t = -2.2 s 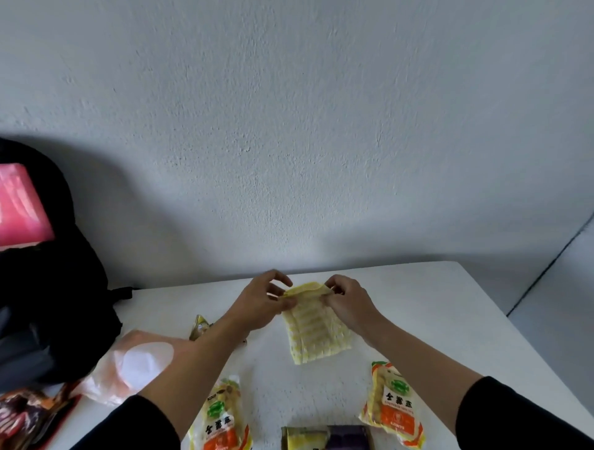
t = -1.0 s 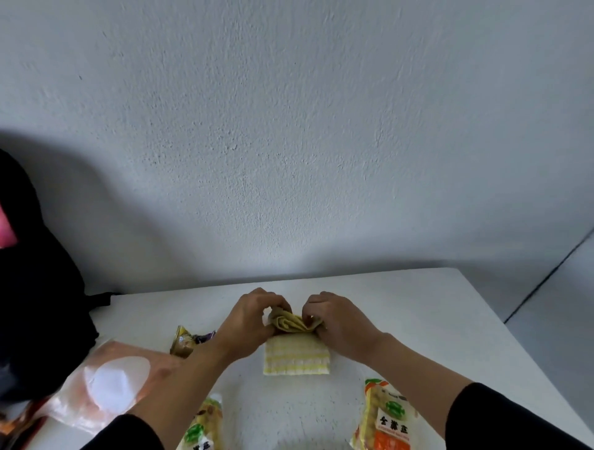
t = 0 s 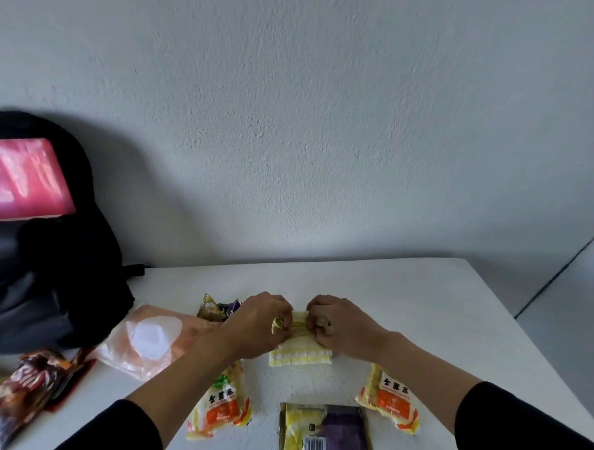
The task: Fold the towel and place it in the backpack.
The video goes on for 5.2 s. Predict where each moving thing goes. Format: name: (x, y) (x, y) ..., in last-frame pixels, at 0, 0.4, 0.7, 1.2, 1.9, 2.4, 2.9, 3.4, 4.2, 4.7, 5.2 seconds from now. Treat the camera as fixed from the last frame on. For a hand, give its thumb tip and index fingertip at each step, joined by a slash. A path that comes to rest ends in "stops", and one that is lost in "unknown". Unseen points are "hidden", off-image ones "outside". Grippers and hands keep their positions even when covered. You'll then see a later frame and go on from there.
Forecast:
yellow striped towel: (300, 341) (297, 351) (300, 354) (304, 370) (296, 350) (153, 262) outside outside outside outside hidden
black backpack: (51, 246) (51, 246) (51, 246) (51, 246) (51, 246) (51, 246) (51, 246) outside outside outside outside
left hand: (293, 328)/(291, 324) (300, 319)/(289, 311) (297, 342)/(290, 324) (300, 371)/(302, 363) (291, 370)/(291, 341) (141, 284)/(134, 253) outside outside outside outside outside
right hand: (319, 330)/(312, 332) (318, 330)/(311, 342) (318, 342)/(308, 337) (324, 380)/(315, 376) (304, 361)/(304, 352) (161, 286)/(153, 255) outside outside outside outside outside

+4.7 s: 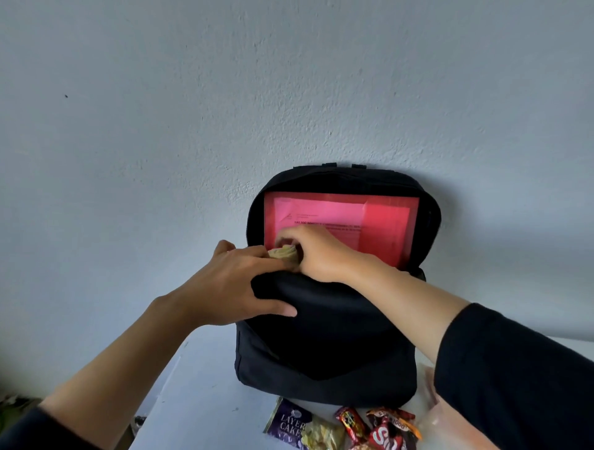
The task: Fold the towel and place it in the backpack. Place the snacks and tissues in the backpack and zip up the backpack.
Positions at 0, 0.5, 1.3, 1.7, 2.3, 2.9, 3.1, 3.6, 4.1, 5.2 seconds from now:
black backpack: (334, 292) (333, 294) (335, 289) (333, 293) (330, 272) (330, 254) (332, 253) (341, 268) (342, 287) (340, 297)
left hand: (295, 307)/(300, 261) (294, 293)/(288, 263) (248, 252)/(258, 262) (244, 254)/(247, 263) (253, 161)/(246, 163) (284, 170)/(292, 172) (270, 173)/(280, 177) (381, 164)/(378, 170) (424, 238)/(384, 246) (246, 237)/(242, 259)
right hand: (291, 264)/(281, 255) (288, 259)/(283, 267) (270, 341)/(278, 313) (261, 315)/(257, 307) (269, 154)/(270, 153) (284, 161)/(294, 167) (346, 143)/(355, 149) (415, 162)/(432, 184) (428, 244)/(437, 241) (362, 276)/(373, 273)

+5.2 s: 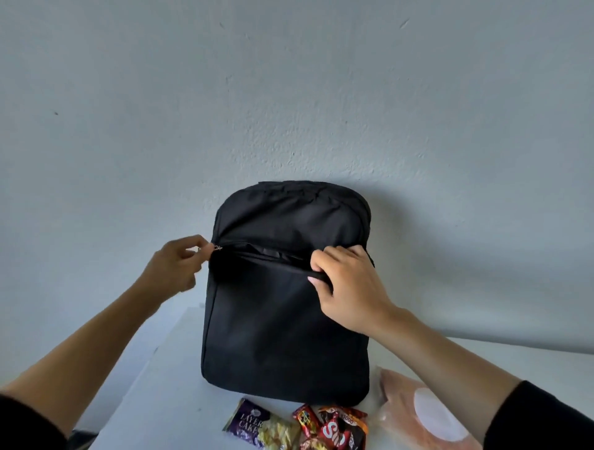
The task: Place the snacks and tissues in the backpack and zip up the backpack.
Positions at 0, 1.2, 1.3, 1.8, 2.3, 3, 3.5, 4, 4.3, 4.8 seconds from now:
black backpack: (288, 295) (287, 294) (287, 294) (288, 290) (290, 286) (288, 289) (295, 284) stops
purple and yellow cake packet: (262, 428) (258, 348) (256, 277) (292, 245) hidden hidden hidden hidden hidden hidden
brown and orange snack bag: (336, 431) (312, 353) (322, 278) (324, 239) (299, 197) hidden hidden hidden hidden hidden
small red candy packet: (306, 419) (306, 419) (306, 419) (306, 419) (306, 419) (306, 419) (306, 419) (315, 434) (309, 396) (286, 233)
red and black snack bar: (352, 438) (352, 438) (352, 438) (352, 438) (352, 438) (352, 438) (352, 438) outside (354, 429) (365, 246)
left hand: (212, 243)/(207, 263) (265, 349)/(272, 348) (262, 283)/(268, 280) (293, 259)/(309, 235) (288, 270)/(278, 271) (274, 255)/(264, 265) (298, 328)/(300, 326) (315, 435)/(330, 412) (324, 414)/(319, 394) (291, 240)/(296, 238)
right hand: (314, 280)/(322, 276) (301, 353)/(314, 338) (313, 278)/(333, 276) (325, 223)/(343, 202) (300, 203)/(308, 190) (287, 250)/(291, 274) (339, 308)/(339, 311) (365, 443)/(330, 421) (353, 432)/(345, 419) (352, 230)/(351, 234)

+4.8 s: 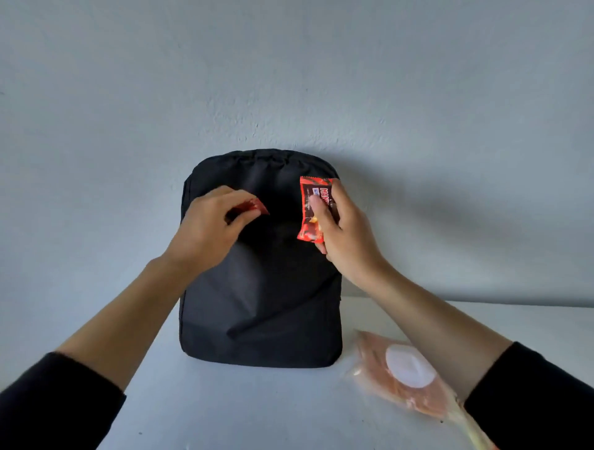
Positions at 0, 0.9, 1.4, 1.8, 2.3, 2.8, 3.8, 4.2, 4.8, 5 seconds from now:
black backpack: (262, 260) (261, 259) (242, 248) (242, 248) (242, 248) (242, 248) (263, 273) stops
purple and yellow cake packet: (435, 342) (435, 342) (435, 342) (453, 342) (428, 351) (425, 296) (255, 192) hidden hidden hidden
yellow and orange snack packet: (483, 419) (483, 419) (483, 419) (498, 429) (532, 425) (533, 321) (282, 240) (288, 223) (270, 233) hidden
left hand: (257, 212)/(262, 210) (278, 246)/(276, 237) (417, 304)/(418, 306) (459, 342)/(452, 315) (442, 358)/(429, 344) (431, 286)/(435, 290) (251, 202)/(260, 187) (258, 232)/(238, 241) (248, 247)/(232, 241) (248, 242)/(239, 234)
right hand: (313, 198)/(313, 202) (287, 258)/(293, 241) (452, 282)/(451, 288) (477, 412)/(472, 374) (507, 408)/(510, 386) (502, 310)/(503, 296) (280, 222)/(288, 224) (292, 210)/(300, 214) (277, 240)/(274, 236) (273, 232)/(297, 249)

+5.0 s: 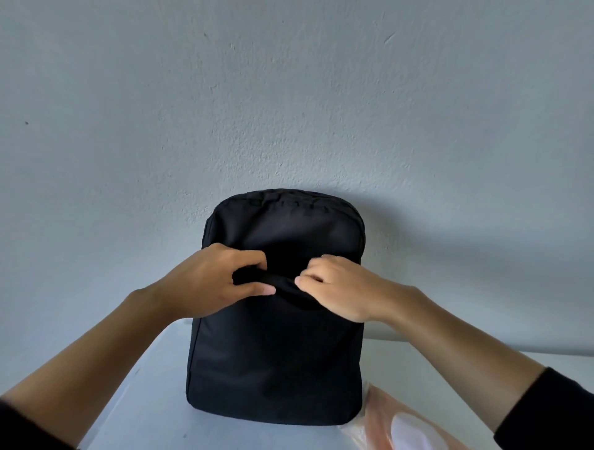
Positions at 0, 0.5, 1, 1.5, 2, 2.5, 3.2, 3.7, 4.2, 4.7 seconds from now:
black backpack: (277, 308) (268, 297) (268, 297) (268, 297) (268, 297) (268, 297) (268, 297) (272, 311) stops
purple and yellow cake packet: outside outside outside outside outside (529, 419) (325, 321) (288, 222) hidden hidden
yellow and orange snack packet: outside outside outside outside outside outside (423, 369) (313, 279) (326, 278) (299, 262)
left hand: (273, 288)/(262, 278) (288, 279)/(286, 277) (443, 334)/(438, 338) outside outside (575, 421)/(575, 420) (358, 341)/(347, 319) (291, 228)/(291, 218) (287, 297)/(270, 302) (283, 283)/(258, 298)
right hand: (299, 277)/(322, 295) (310, 292)/(300, 272) (493, 323)/(491, 328) outside outside outside (413, 356)/(437, 370) (314, 279)/(324, 268) (322, 262)/(340, 273) (289, 267)/(304, 270)

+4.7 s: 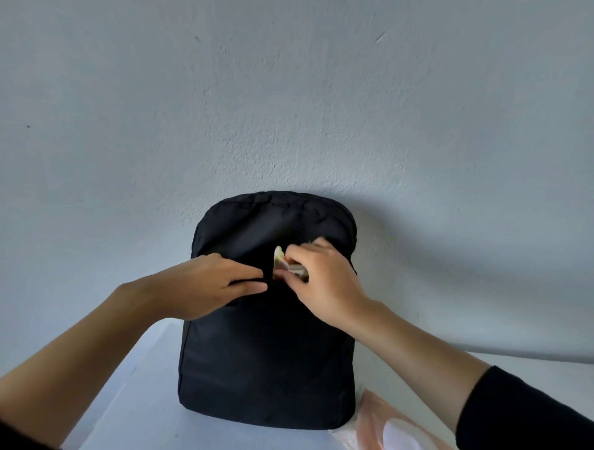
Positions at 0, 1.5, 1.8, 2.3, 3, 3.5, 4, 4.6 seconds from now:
pink tissue pack with white lid: (394, 427) (394, 427) outside (477, 420) (453, 429) (446, 406) (455, 430) (450, 432)
left hand: (269, 284)/(244, 299) (389, 386)/(381, 367) (419, 425)/(377, 396) (425, 399)/(433, 395) (408, 379)/(428, 411) (401, 362)/(412, 359) outside/(451, 392) outside/(431, 398)
right hand: (279, 268)/(294, 272) (406, 414)/(425, 407) outside (527, 404)/(518, 371) (481, 391)/(484, 406) (494, 391)/(481, 377) (486, 399)/(470, 397) (451, 412)/(432, 398)

